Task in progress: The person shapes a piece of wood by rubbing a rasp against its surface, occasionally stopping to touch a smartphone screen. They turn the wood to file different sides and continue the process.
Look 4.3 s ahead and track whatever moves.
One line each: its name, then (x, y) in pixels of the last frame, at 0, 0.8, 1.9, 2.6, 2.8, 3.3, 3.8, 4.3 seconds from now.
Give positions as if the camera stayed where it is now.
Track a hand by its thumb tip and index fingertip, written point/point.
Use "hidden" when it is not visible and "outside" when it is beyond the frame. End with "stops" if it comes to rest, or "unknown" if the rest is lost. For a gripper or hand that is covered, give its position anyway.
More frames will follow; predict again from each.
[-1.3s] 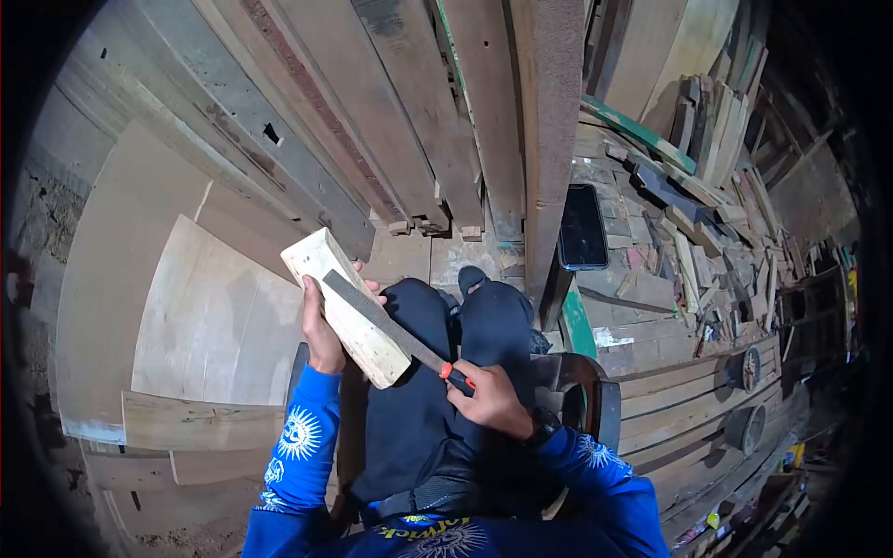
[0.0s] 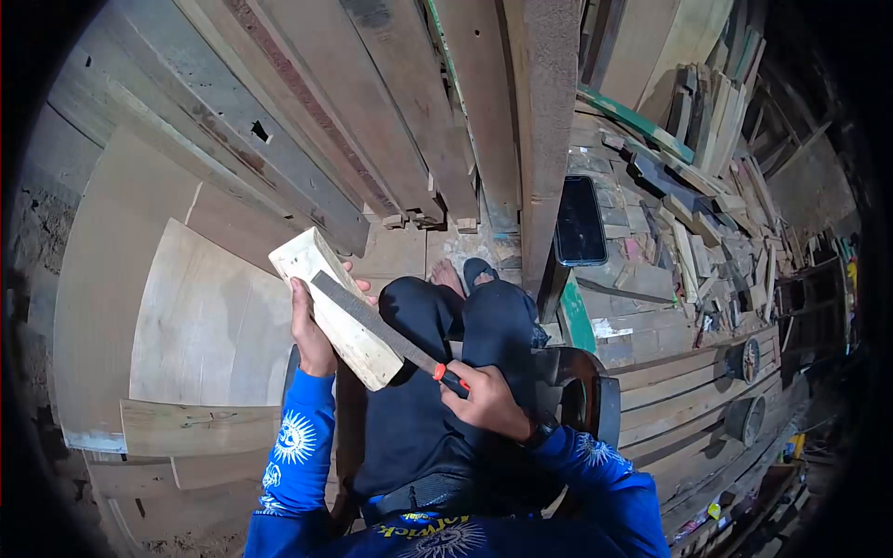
pale wooden block: (335, 310) (340, 307) (360, 313) (336, 307) (355, 314) (334, 307) (348, 309) (312, 282)
rasp with red and black handle: (396, 340) (402, 332) (394, 335) (392, 340) (399, 330) (392, 336) (389, 328) (350, 287)
left hand: (286, 276)/(335, 254) (291, 276)/(348, 257) (361, 286)/(367, 269) (323, 278)/(339, 260) (344, 285)/(367, 265) (330, 282)/(340, 259) (348, 288)/(356, 263) (304, 261)/(315, 247)
right hand: (446, 385)/(447, 374) (445, 382)/(448, 373) (435, 393)/(441, 380) (438, 397)/(439, 382) (444, 389)/(444, 374) (442, 391)/(440, 374) (507, 323)/(512, 327) (585, 226)/(590, 222)

